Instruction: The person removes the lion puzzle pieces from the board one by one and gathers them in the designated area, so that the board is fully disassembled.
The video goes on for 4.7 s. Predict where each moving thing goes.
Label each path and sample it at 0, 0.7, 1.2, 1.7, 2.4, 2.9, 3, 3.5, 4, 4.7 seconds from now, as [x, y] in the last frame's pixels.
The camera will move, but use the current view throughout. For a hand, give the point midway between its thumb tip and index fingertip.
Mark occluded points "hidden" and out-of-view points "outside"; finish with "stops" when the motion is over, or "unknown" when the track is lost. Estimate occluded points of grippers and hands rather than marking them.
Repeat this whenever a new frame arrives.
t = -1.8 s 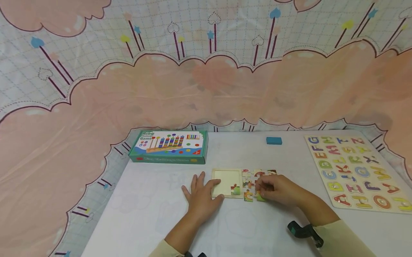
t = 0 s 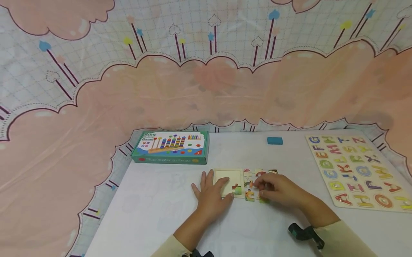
green and red-brown corner puzzle piece: [237, 189] [237, 189] [238, 189] [238, 189] [237, 189] [241, 188] [243, 188] [256, 190] [273, 194] [281, 199]
right hand: [252, 190] [236, 185] [233, 191] [234, 190] [233, 187] [237, 184] [239, 184] [251, 185] [267, 190] [273, 196]

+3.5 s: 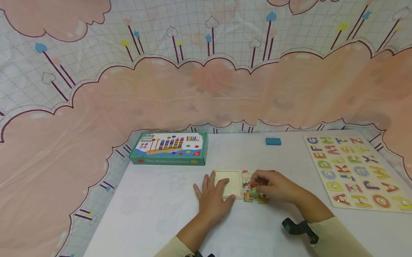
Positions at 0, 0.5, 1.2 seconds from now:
green and red-brown corner puzzle piece: [255, 191] [271, 196] [279, 200]
right hand: [249, 187] [265, 192] [272, 197]

